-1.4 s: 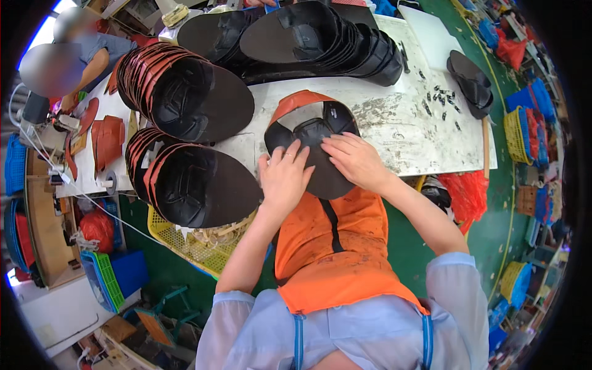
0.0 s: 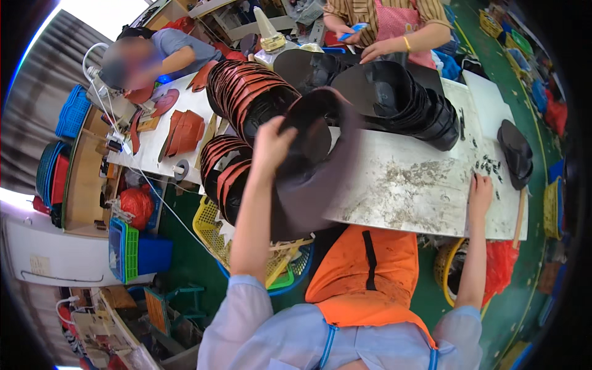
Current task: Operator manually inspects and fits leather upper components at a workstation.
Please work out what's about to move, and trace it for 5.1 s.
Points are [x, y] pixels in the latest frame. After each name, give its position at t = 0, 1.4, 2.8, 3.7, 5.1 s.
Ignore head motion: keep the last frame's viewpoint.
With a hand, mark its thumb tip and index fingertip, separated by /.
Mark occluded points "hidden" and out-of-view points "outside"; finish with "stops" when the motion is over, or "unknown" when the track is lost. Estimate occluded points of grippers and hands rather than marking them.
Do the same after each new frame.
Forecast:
brown leather shoe upper with black lining: [313, 159] [291, 135] stops
brown leather shoe upper with black lining: [237, 192] [237, 192] [237, 192] [265, 210] [382, 200]
small metal buckle with dark strap: hidden [374, 230] [362, 233] [360, 226] hidden
left hand: [294, 129]/[294, 124] [369, 236]/[368, 224] [358, 240]/[360, 221] [264, 207]/[260, 189] [361, 197]/[366, 185]
right hand: [475, 179]/[478, 174] [380, 234]/[381, 229] [364, 232]/[368, 234] [360, 233]/[364, 234] [369, 229]/[374, 225]

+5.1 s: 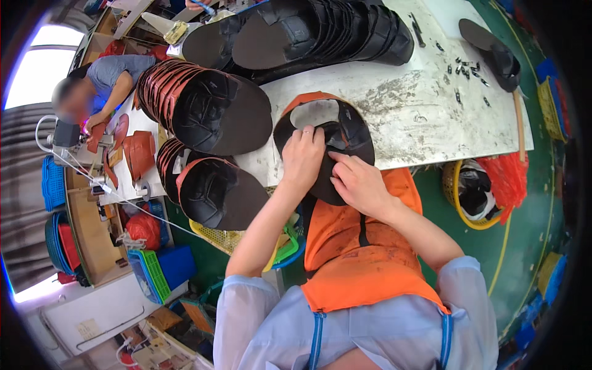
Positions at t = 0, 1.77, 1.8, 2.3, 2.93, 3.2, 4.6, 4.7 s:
brown leather shoe upper with black lining: [324, 148] [276, 181] [277, 180] [272, 173] [273, 184] [264, 189] [309, 133] [310, 133]
small metal buckle with dark strap: hidden [326, 183] [328, 183] [313, 164] [297, 168] [281, 174] hidden hidden
left hand: [317, 145]/[319, 131] [257, 169]/[270, 144] [259, 168]/[270, 142] [278, 146]/[279, 127] [282, 142]/[272, 128] [275, 143]/[266, 133] [289, 127]/[294, 118] [290, 126]/[293, 117]
right hand: [336, 179]/[340, 173] [331, 190]/[328, 179] [332, 190]/[328, 179] [318, 172]/[326, 135] [312, 180]/[296, 163] [296, 185]/[285, 163] [316, 153]/[307, 140] [314, 154]/[306, 141]

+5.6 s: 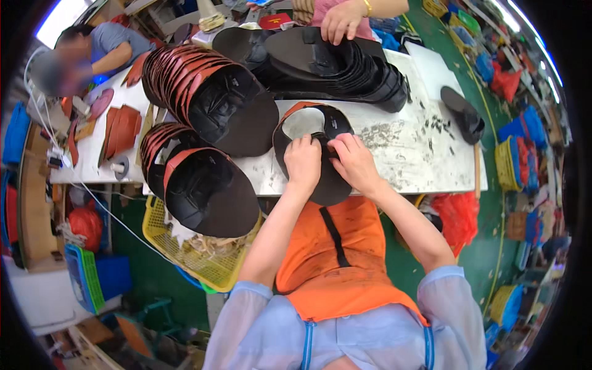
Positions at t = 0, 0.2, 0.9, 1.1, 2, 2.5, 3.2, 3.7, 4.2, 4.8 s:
brown leather shoe upper with black lining: [316, 153] [320, 154] [315, 161] [313, 160] [321, 159] [318, 157] [323, 161] [328, 162] [240, 110] [239, 108]
left hand: [314, 144]/[313, 144] [316, 149]/[314, 142] [315, 163]/[316, 145] [322, 172]/[317, 147] [327, 165]/[327, 142] [343, 200]/[349, 192] [310, 183]/[312, 167] [306, 122]/[312, 108] [199, 89]/[204, 61] [173, 201]/[165, 193]
right hand: [337, 156]/[331, 140] [331, 148]/[316, 135] [335, 160]/[326, 154] [337, 166]/[327, 157] [340, 178]/[333, 161] [353, 159]/[348, 155] [340, 176]/[332, 162] [427, 141]/[440, 131] [429, 129]/[440, 117] [437, 130]/[439, 126]

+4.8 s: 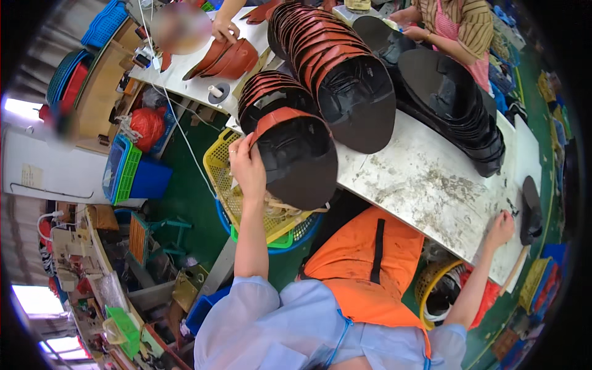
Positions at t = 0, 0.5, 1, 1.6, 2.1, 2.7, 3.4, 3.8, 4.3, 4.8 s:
brown leather shoe upper with black lining: [294, 159] [377, 158] [404, 165] [404, 165] [404, 165] [394, 166] [407, 201] [391, 194] [392, 192] [416, 200]
small metal buckle with dark strap: hidden [453, 197] [411, 219] [394, 221] [397, 206] [392, 197] [426, 215] [420, 213] [423, 214] [436, 220]
left hand: [256, 146]/[252, 135] [358, 117]/[361, 102] [412, 209]/[409, 215] [393, 233]/[401, 214] [391, 211]/[398, 199] [383, 160]/[390, 150] [438, 185]/[431, 189] [366, 186]/[375, 168] [392, 196]/[388, 176] [372, 235]/[371, 211]
right hand: [504, 213]/[508, 211] [457, 202]/[455, 193] [413, 222]/[415, 217] [397, 223]/[396, 225] [394, 209]/[392, 210] [390, 200]/[394, 201] [430, 219]/[432, 215] [421, 219]/[423, 213] [421, 222]/[423, 216] [431, 227]/[442, 217]

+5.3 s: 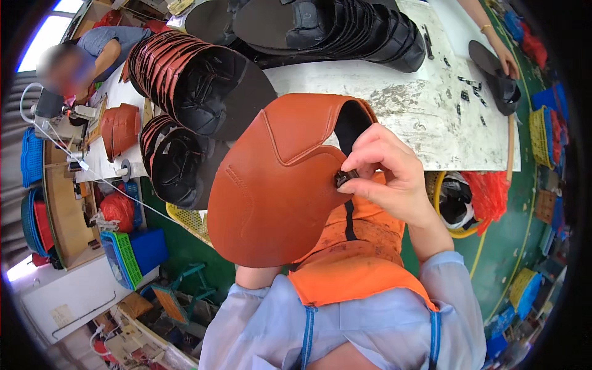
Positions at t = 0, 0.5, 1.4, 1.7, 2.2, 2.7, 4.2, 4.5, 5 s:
brown leather shoe upper with black lining: [282, 180] [253, 187] [260, 207] [246, 192] [260, 190] [271, 188] [303, 132] [302, 132] [304, 136]
small metal buckle with dark strap: [343, 179] [304, 168] [324, 208] [303, 178] [298, 169] [307, 160] hidden hidden hidden
left hand: [290, 220]/[279, 194] [269, 223]/[265, 195] [264, 200]/[269, 171] [258, 204]/[270, 174] [261, 160]/[274, 144] [293, 133]/[285, 120] [285, 123]/[283, 106] [286, 121]/[285, 108] [310, 131]/[310, 124]
right hand: [339, 188]/[342, 166] [304, 176]/[305, 152] [327, 213]/[324, 203] [301, 197]/[298, 140] [337, 172]/[332, 152] [323, 165]/[309, 152] [308, 148]/[299, 135] [306, 147]/[301, 138] [336, 142]/[318, 120]

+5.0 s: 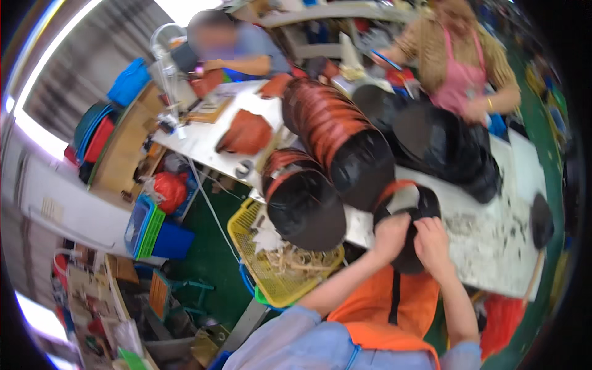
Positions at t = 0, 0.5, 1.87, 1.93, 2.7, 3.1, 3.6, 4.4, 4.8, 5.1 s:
brown leather shoe upper with black lining: [407, 225] [412, 230] [417, 242] [418, 243] [414, 232] [416, 235] [417, 234] [375, 183] [373, 179] [373, 179]
small metal buckle with dark strap: hidden hidden [427, 232] [429, 236] [420, 225] [420, 227] [420, 222] hidden hidden hidden
left hand: [405, 224]/[407, 218] [406, 237]/[407, 221] [387, 238]/[394, 217] [384, 240]/[391, 219] [386, 233]/[389, 208] [401, 242]/[414, 236] [403, 238]/[410, 235] [350, 184]/[344, 175] [330, 171]/[326, 156] [338, 173]/[337, 159]
right hand: [421, 238]/[417, 218] [420, 234]/[415, 225] [447, 242]/[465, 212] [455, 236]/[469, 207] [445, 236]/[460, 216] [422, 250]/[424, 231] [419, 248]/[424, 228] [377, 241]/[376, 218] [513, 243]/[522, 241] [501, 240]/[505, 239]

